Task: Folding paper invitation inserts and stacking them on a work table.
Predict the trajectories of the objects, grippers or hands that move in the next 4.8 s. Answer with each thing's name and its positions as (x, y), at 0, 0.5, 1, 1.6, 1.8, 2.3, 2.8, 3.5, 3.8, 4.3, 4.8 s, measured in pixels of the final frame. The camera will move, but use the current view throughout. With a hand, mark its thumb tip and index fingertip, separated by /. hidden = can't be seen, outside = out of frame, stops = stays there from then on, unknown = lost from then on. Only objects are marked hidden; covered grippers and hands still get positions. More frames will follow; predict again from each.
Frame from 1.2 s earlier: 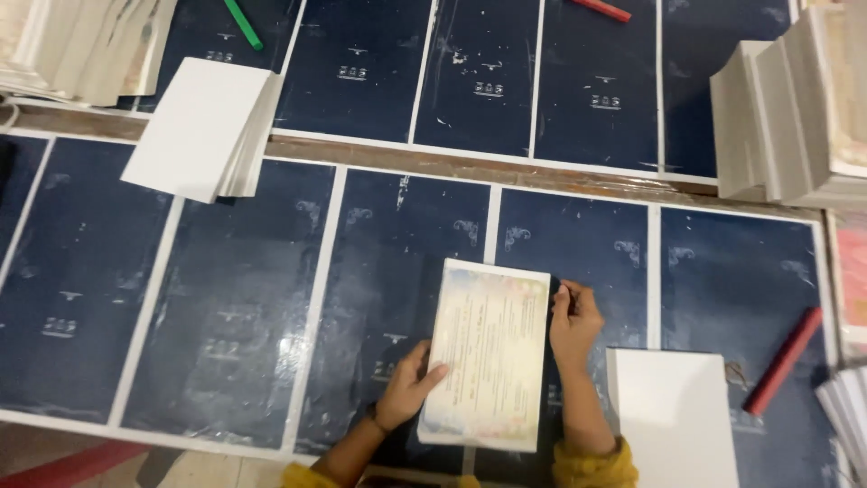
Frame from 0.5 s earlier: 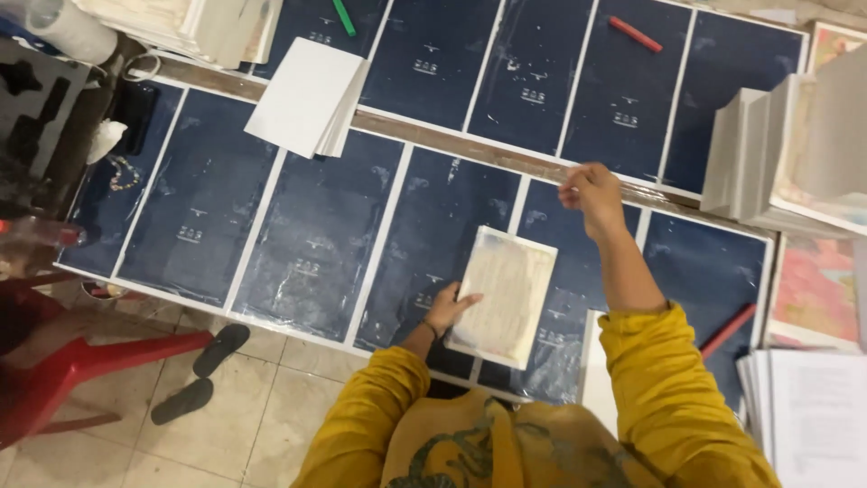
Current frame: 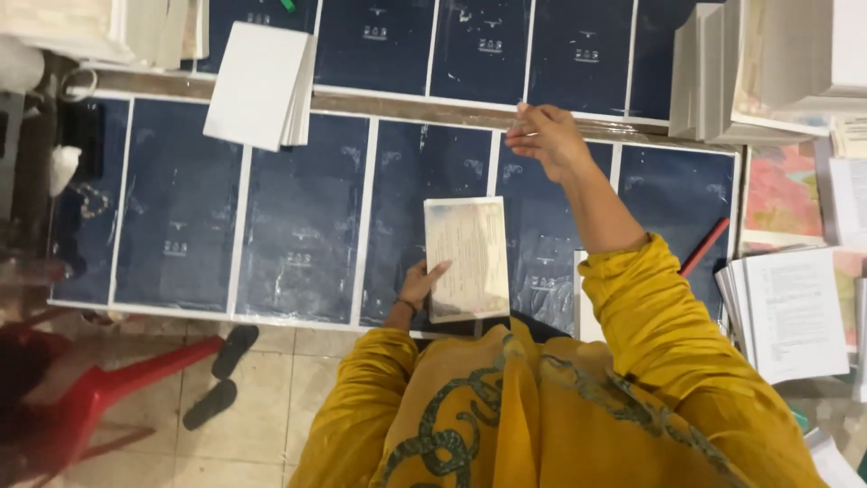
stack of pastel printed invitation sheets: (467, 259) (458, 252) (462, 255) (461, 254) (462, 252) (457, 244) (455, 237) (463, 259) (480, 278) (477, 267) (466, 267)
bundle of cream invitation sheets with blue corners: hidden outside outside outside outside (364, 48) (390, 71) (417, 74) (507, 96) (585, 293) (535, 299)
left hand: (451, 262)/(441, 264) (438, 252)/(431, 257) (432, 249)/(434, 261) (433, 247)/(435, 261) (434, 248)/(436, 259) (434, 245)/(434, 258) (427, 234)/(433, 251) (426, 223)/(429, 250) (449, 268)/(441, 270) (424, 306)/(423, 304) (483, 275)/(474, 272)
right hand: (518, 107)/(520, 117) (457, 89)/(462, 103) (439, 101)/(446, 110) (437, 99)/(445, 108) (440, 75)/(449, 102) (425, 109)/(444, 129) (420, 132)/(448, 145) (464, 167)/(481, 159) (560, 206)/(588, 193) (597, 341)/(629, 346) (550, 338)/(588, 331)

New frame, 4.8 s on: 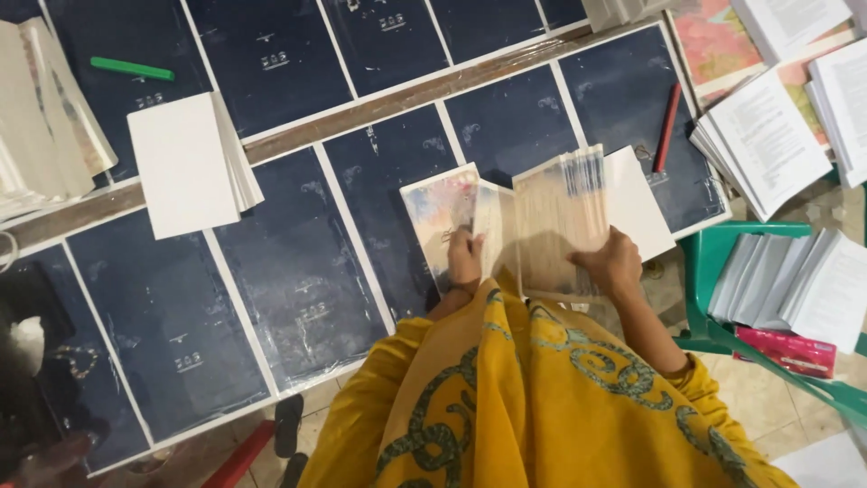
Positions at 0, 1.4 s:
left hand: (480, 233)/(470, 234) (451, 241)/(439, 239)
right hand: (571, 257)/(601, 234) (556, 335)/(552, 335)

